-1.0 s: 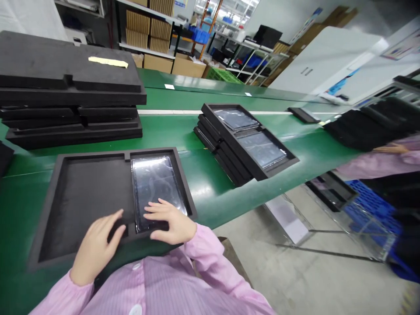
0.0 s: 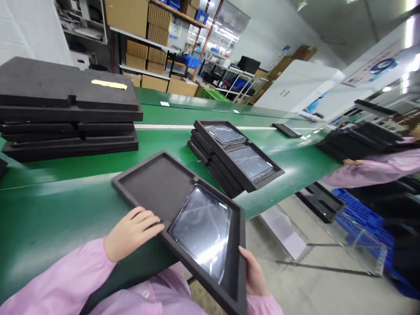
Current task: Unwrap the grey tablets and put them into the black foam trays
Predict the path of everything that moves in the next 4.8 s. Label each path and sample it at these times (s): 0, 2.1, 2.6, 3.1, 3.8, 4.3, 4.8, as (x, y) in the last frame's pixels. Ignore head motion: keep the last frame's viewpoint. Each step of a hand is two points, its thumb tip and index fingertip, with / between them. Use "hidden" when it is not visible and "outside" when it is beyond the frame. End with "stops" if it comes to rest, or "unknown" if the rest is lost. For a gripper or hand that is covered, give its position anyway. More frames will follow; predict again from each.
grey tablet in clear film: (203, 229) (162, 141) stops
black foam tray: (184, 214) (160, 135) stops
left hand: (150, 228)/(160, 227) (125, 214)/(128, 207) unknown

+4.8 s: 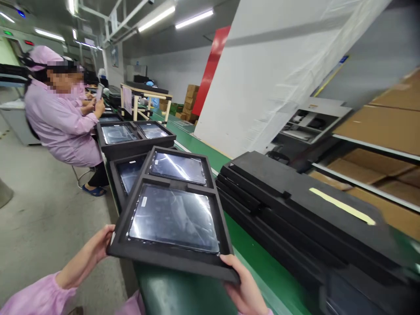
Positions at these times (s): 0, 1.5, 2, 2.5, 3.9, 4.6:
black foam tray: (175, 197) outside outside outside outside outside
grey tablet in clear film: (175, 218) outside outside outside outside outside
grey tablet in clear film: (178, 167) (221, 271) (215, 272) (212, 275) (219, 279) (219, 279)
left hand: (108, 222)/(118, 228) (173, 275)/(177, 250) (180, 241)/(178, 232) (168, 266)/(165, 244) (178, 271)/(172, 254) outside

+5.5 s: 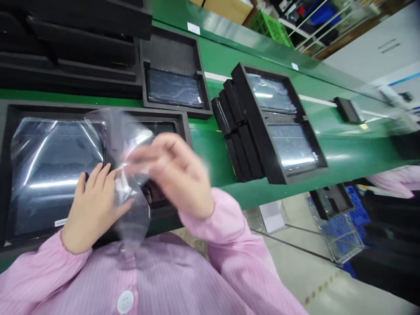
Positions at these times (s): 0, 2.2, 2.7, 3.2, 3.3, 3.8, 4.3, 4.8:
grey tablet in clear film: (151, 153) (108, 140) (93, 165) (71, 174) (66, 175) outside (11, 198) (26, 200)
grey tablet in clear film: (56, 175) (56, 175) (56, 175) (21, 169) (1, 165) outside hidden hidden
right hand: (152, 169)/(151, 158) (129, 140)/(139, 148) (107, 164)/(115, 164) (95, 177)/(112, 169) (93, 173)/(113, 169) (18, 190)/(48, 171) outside unknown

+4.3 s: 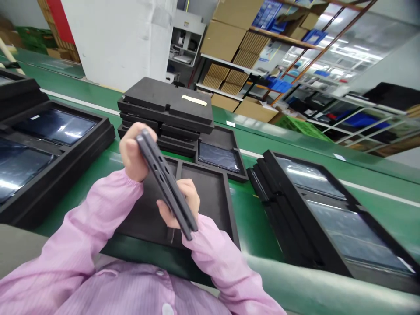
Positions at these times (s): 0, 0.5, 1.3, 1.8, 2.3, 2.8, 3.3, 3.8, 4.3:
grey tablet in clear film: (164, 186) (169, 187) (168, 175) (173, 186) (161, 177) (158, 179) (160, 191) (161, 199) (159, 179)
grey tablet in clear film: (171, 182) (179, 188) (175, 176) (185, 186) (169, 176) (165, 178) (168, 191) (171, 200) (167, 179)
left hand: (127, 139)/(151, 147) (175, 138)/(180, 155) (168, 126)/(175, 145) (173, 139)/(176, 146) (162, 127)/(167, 135) (159, 135)/(168, 133) (158, 146)/(173, 139) unknown
right hand: (158, 201)/(168, 188) (173, 211)/(180, 188) (175, 194)/(176, 180) (164, 205)/(181, 176) (153, 226)/(167, 178) (150, 235)/(162, 180) (149, 218)/(162, 176) (152, 224)/(155, 189) (158, 220)/(166, 180)

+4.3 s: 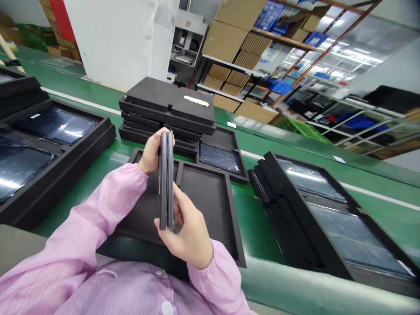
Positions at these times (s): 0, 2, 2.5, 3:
grey tablet in clear film: (163, 181) (175, 213) (182, 199) (187, 174)
grey tablet in clear film: (171, 181) (190, 213) (203, 202) (196, 162)
left hand: (159, 132)/(169, 146) (165, 154)/(171, 154) (165, 158)/(171, 167) (158, 126)/(165, 137)
right hand: (162, 222)/(170, 182) (164, 222)/(180, 211) (178, 211)/(189, 198) (176, 211)/(182, 200)

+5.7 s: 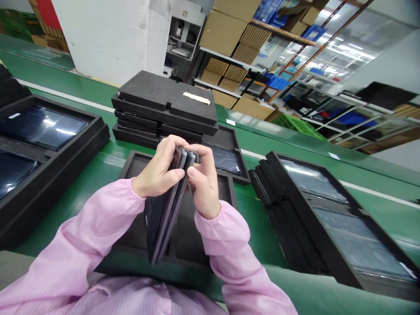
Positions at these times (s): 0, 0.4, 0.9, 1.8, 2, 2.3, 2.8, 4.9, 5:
grey tablet in clear film: (163, 207) (163, 214) (154, 203) hidden hidden hidden hidden (152, 194) (152, 194)
grey tablet in clear film: (175, 207) (174, 217) (163, 206) (141, 198) (148, 195) (151, 195) (146, 200) (195, 217) (195, 217)
left hand: (186, 169)/(186, 150) (182, 177)/(191, 156) (151, 262)/(153, 202) (128, 230)/(133, 205) (129, 231)/(133, 211) (128, 234)/(134, 212) (131, 217)/(132, 204) (125, 237)/(131, 217) (124, 237)/(131, 217)
right hand: (188, 166)/(181, 150) (181, 190)/(190, 155) (122, 248)/(148, 194) (156, 212)/(152, 210) (93, 292)/(91, 292) (116, 301)/(110, 302) (168, 225)/(175, 211) outside outside

